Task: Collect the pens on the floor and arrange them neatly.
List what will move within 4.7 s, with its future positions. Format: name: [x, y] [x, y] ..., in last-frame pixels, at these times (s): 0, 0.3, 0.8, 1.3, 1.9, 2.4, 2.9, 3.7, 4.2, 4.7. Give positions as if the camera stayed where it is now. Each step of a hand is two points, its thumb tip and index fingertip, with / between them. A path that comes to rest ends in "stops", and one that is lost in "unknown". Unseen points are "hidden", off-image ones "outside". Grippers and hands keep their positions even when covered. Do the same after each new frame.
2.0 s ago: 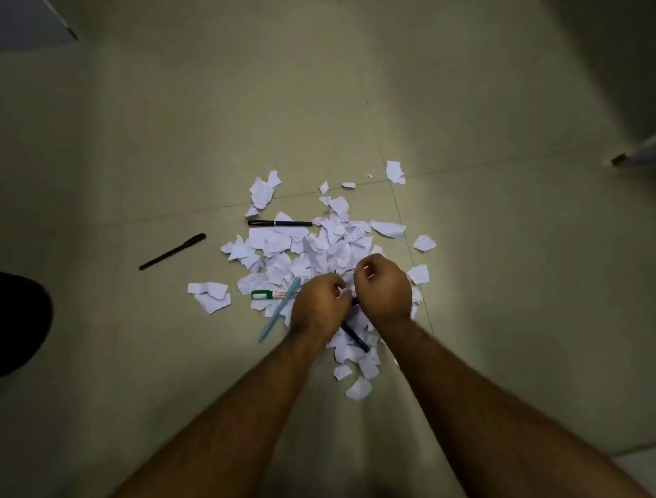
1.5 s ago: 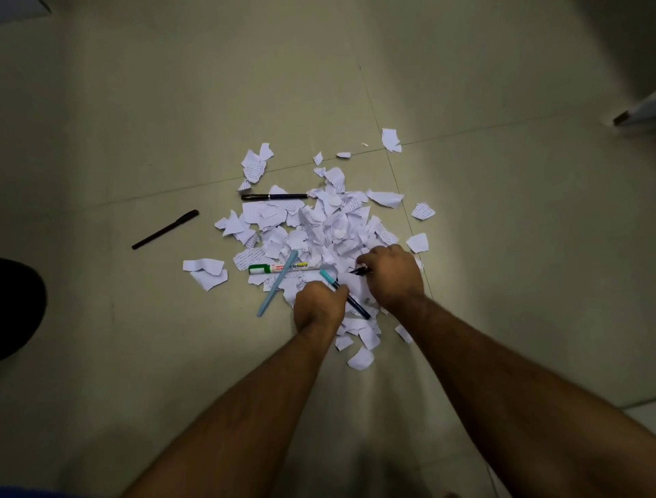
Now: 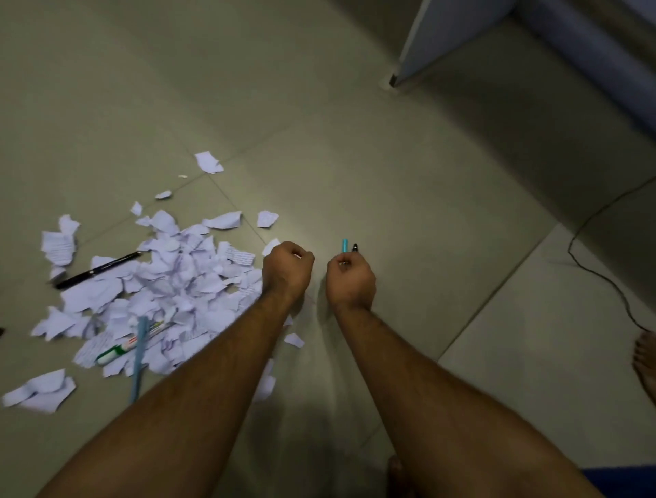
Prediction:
light blue pen: [138, 357] [138, 357] [131, 353] [134, 301] [354, 274] [367, 274] stops
white and green marker: [131, 344] [131, 344] [136, 341] [170, 263] [377, 267] [376, 274] stops
glossy black pen: [98, 270] [98, 270] [98, 270] [98, 270] [98, 270] [98, 270] [98, 270] [40, 300] [26, 338] [231, 236]
slim black pen: outside outside outside outside outside outside outside outside outside [207, 241]
left hand: [309, 252]/[309, 258] [193, 279]/[197, 284] [134, 364]/[129, 369] [148, 305]/[142, 306] [360, 281]/[351, 278] [343, 268]/[338, 272] [98, 326]/[104, 310] [2, 345]/[8, 341] outside [207, 236]/[207, 239]
right hand: [338, 258]/[335, 262] [209, 276]/[210, 278] [160, 333]/[150, 326] [164, 290]/[173, 287] [371, 283]/[375, 282] [362, 277]/[364, 272] [128, 290]/[127, 288] [40, 306]/[40, 295] [6, 341]/[12, 322] [228, 231]/[232, 221]

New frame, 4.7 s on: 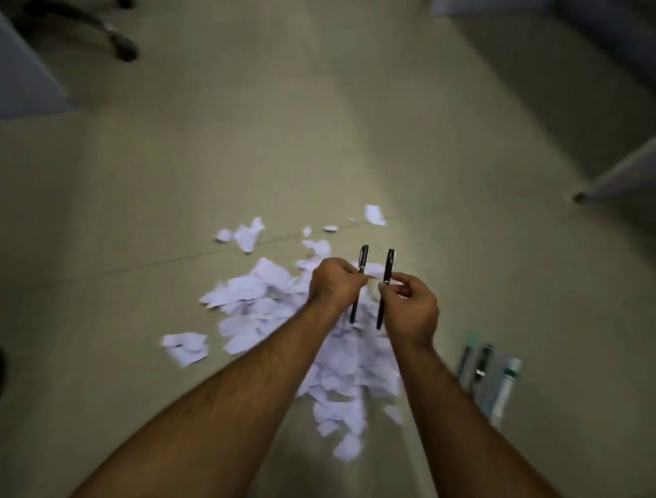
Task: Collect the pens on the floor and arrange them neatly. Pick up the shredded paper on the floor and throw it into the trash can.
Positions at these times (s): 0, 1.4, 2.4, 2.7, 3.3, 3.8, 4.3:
glossy black pen: [385, 289] [524, 403] stops
slim black pen: [359, 283] [516, 399] stops
handful of white paper scraps: [333, 339] [333, 339] [333, 339] [333, 339] [333, 339] [333, 339] [305, 327]
left hand: [365, 280]/[363, 282] [389, 309]/[387, 316] outside outside [135, 351]/[144, 328] [314, 360]/[292, 321] [280, 335]/[285, 337]
right hand: [384, 284]/[391, 276] [401, 309]/[399, 309] outside outside [156, 311]/[156, 306] [317, 355]/[336, 320] [329, 324]/[329, 321]

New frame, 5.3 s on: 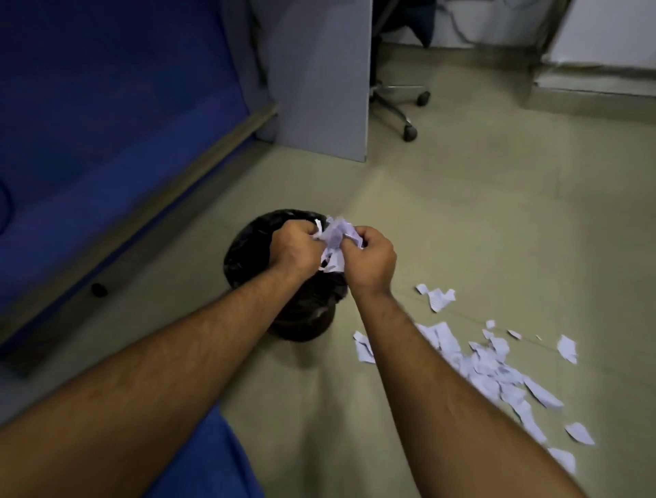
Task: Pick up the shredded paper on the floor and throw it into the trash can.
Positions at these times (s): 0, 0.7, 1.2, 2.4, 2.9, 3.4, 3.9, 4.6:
handful of white paper scraps: [335, 243] [293, 283] [293, 283] [293, 283] [293, 283] hidden hidden hidden
handful of white paper scraps: hidden hidden [434, 387] [455, 398] [398, 264] [275, 242] hidden hidden
left hand: [325, 240]/[312, 253] [298, 241]/[303, 240] [440, 345]/[438, 335] [436, 376]/[441, 372] [379, 256]/[380, 256] [280, 238]/[278, 234] [343, 240]/[348, 234] [435, 405]/[434, 360]
right hand: [348, 236]/[346, 245] [313, 236]/[309, 233] [449, 328]/[448, 327] [471, 392]/[467, 400] [407, 270]/[402, 281] [283, 239]/[290, 244] [363, 233]/[362, 236] [447, 403]/[481, 378]

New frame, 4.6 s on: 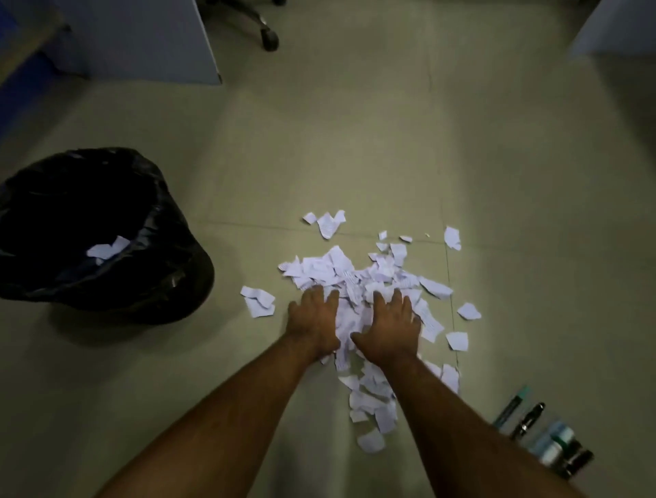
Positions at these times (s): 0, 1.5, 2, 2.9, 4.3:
handful of white paper scraps: [353, 311] [213, 220] [38, 197] hidden hidden
left hand: [339, 336]/[332, 290] [194, 228]/[195, 230] [35, 200]/[31, 209] [347, 271]/[347, 260] [339, 332]/[338, 330]
right hand: [350, 330]/[380, 292] [227, 220]/[226, 229] [30, 207]/[56, 192] [369, 271]/[361, 257] [352, 332]/[352, 324]

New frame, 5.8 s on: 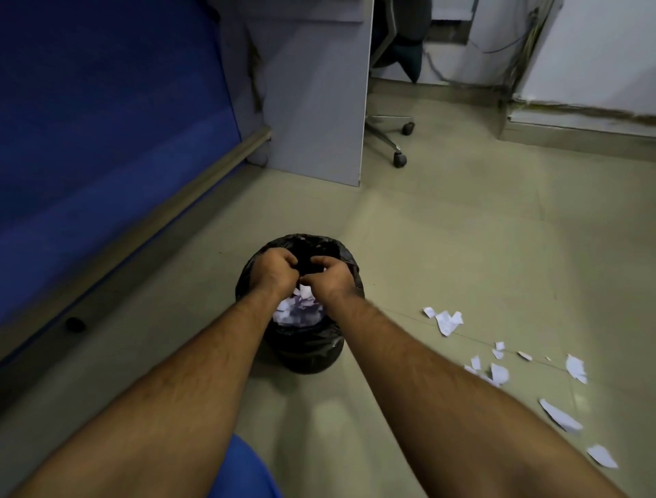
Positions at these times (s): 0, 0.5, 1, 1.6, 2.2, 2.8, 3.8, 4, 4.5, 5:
handful of white paper scraps: hidden hidden [482, 478] [482, 478] [482, 485] [478, 463] [451, 302] [402, 265] [313, 305] hidden
left hand: [293, 273]/[298, 263] [363, 278]/[371, 273] [444, 365]/[442, 352] [478, 451]/[466, 413] [473, 497]/[471, 429] [464, 470]/[456, 458] [438, 311]/[434, 323] [393, 266]/[381, 283] [302, 269]/[309, 272] [386, 285]/[391, 274]
right hand: [301, 280]/[311, 262] [382, 276]/[379, 269] [462, 351]/[460, 345] [481, 468]/[504, 449] [473, 497]/[494, 451] [487, 471]/[483, 470] [441, 310]/[441, 308] [389, 272]/[390, 273] [313, 278]/[321, 264] [413, 279]/[413, 271]

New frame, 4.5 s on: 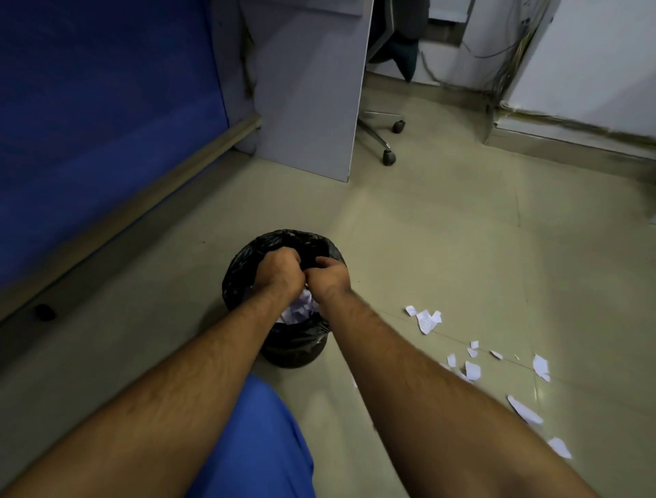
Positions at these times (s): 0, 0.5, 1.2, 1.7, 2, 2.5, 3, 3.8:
handful of white paper scraps: hidden hidden [457, 434] [457, 441] [449, 457] [437, 461] [443, 358] [315, 284]
left hand: [292, 266]/[298, 269] [374, 286]/[379, 275] [449, 440]/[423, 391] [448, 485]/[452, 409] [434, 484]/[440, 418] [422, 447]/[423, 440] [429, 356]/[426, 362] [301, 258]/[305, 250]
right hand: [302, 276]/[310, 262] [400, 281]/[400, 274] [480, 474]/[520, 480] [455, 451]/[469, 422] [449, 478]/[459, 437] [455, 462]/[450, 454] [440, 365]/[439, 363] [332, 264]/[332, 252]

